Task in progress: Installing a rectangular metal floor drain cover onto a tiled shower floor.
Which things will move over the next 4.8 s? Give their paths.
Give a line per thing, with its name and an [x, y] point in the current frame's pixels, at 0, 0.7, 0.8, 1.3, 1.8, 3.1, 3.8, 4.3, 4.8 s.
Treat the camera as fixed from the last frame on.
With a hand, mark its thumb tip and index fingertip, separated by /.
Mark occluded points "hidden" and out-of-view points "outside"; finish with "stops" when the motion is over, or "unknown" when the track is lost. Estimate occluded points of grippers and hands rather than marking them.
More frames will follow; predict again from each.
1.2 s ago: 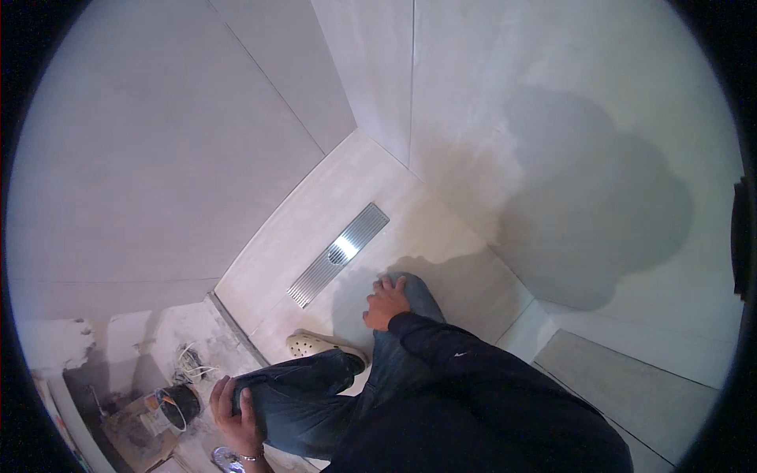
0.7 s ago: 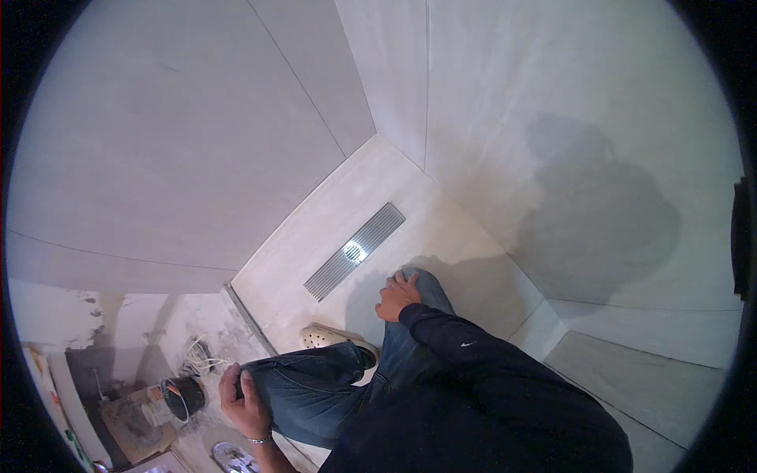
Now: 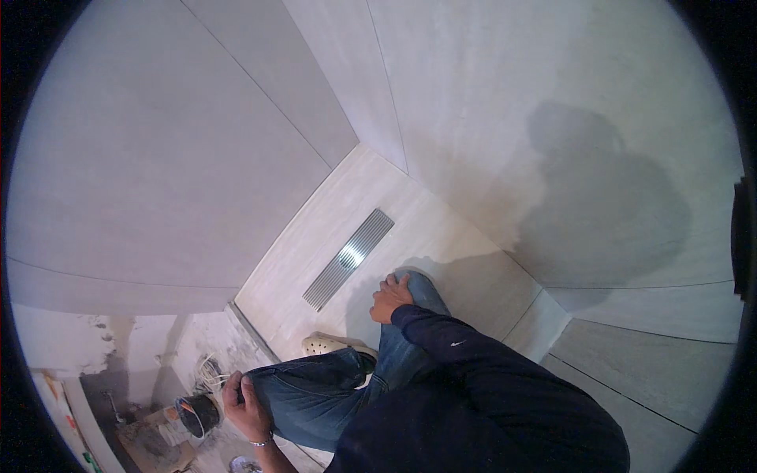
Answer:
left hand: [244, 378]/[239, 373] [244, 381]/[240, 375] [245, 380]/[240, 375] [245, 381]/[240, 375] [246, 382]/[240, 375] [248, 382]/[240, 376] [228, 332]/[230, 333] [249, 389]/[268, 393] outside
right hand: [376, 305]/[383, 294] [376, 304]/[383, 292] [377, 304]/[383, 292] [378, 304]/[384, 291] [377, 304]/[383, 292] [379, 305]/[385, 294] [413, 304]/[425, 297] [274, 266]/[294, 264] [281, 221]/[292, 218]

